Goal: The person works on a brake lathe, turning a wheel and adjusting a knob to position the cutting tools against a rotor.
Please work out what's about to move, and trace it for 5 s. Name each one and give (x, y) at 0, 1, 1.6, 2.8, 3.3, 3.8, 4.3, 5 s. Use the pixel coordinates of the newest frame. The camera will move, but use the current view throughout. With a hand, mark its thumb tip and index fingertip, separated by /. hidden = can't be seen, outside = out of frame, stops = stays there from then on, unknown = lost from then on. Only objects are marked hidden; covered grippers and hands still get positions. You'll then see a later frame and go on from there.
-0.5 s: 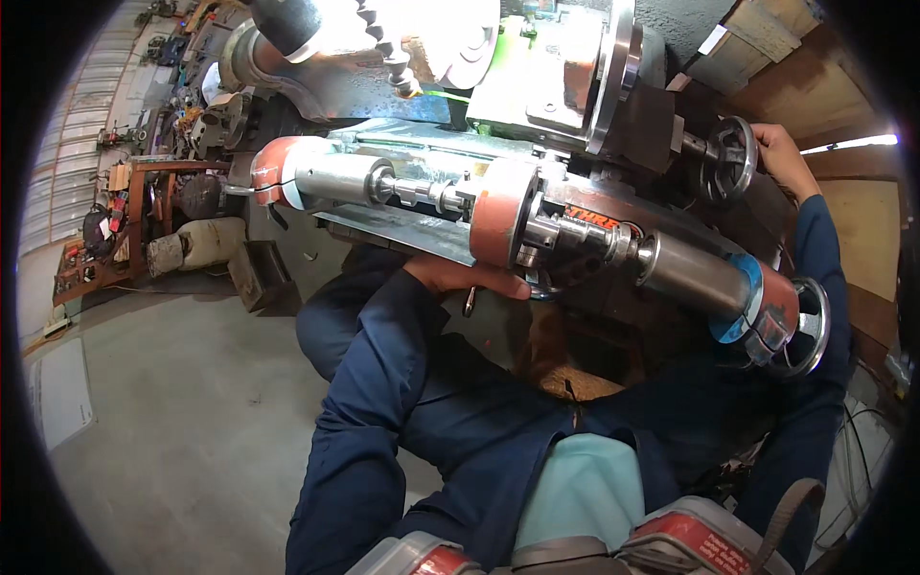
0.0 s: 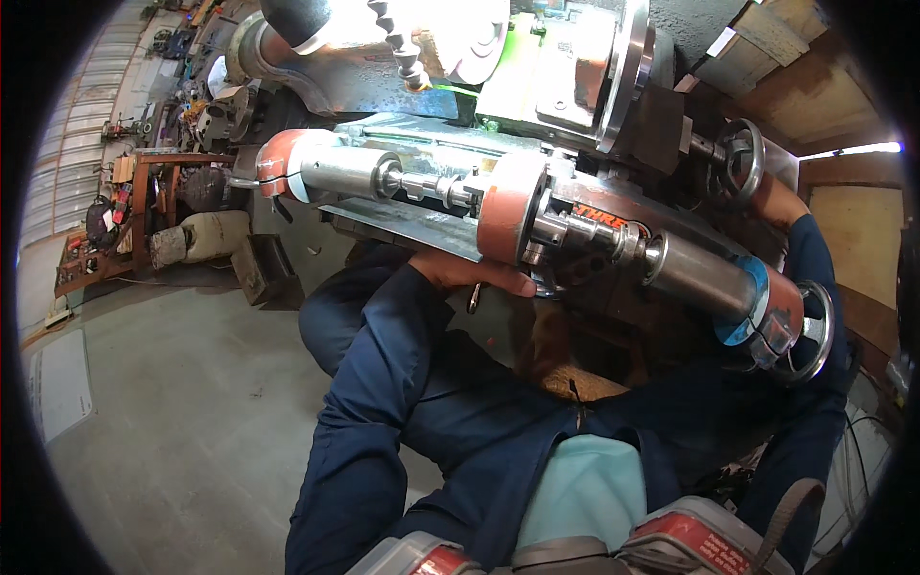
chrome handwheel with crank handle: (510, 285) (510, 286) (511, 283) (513, 278) (512, 279) (525, 277) (518, 272) (538, 264)
left hand: (528, 291)/(546, 232) (527, 294)/(546, 233) (531, 292)/(549, 233) (530, 289)/(544, 246) (532, 292)/(544, 249) (539, 296)/(522, 240) (570, 314)/(582, 314) (565, 296)/(574, 299)
right hand: (739, 195)/(734, 185) (749, 138)/(739, 137) (739, 202)/(735, 198) (742, 190)/(741, 173) (770, 177)/(764, 180) (745, 178)/(737, 170) (733, 164)/(729, 159) (753, 163)/(751, 163)

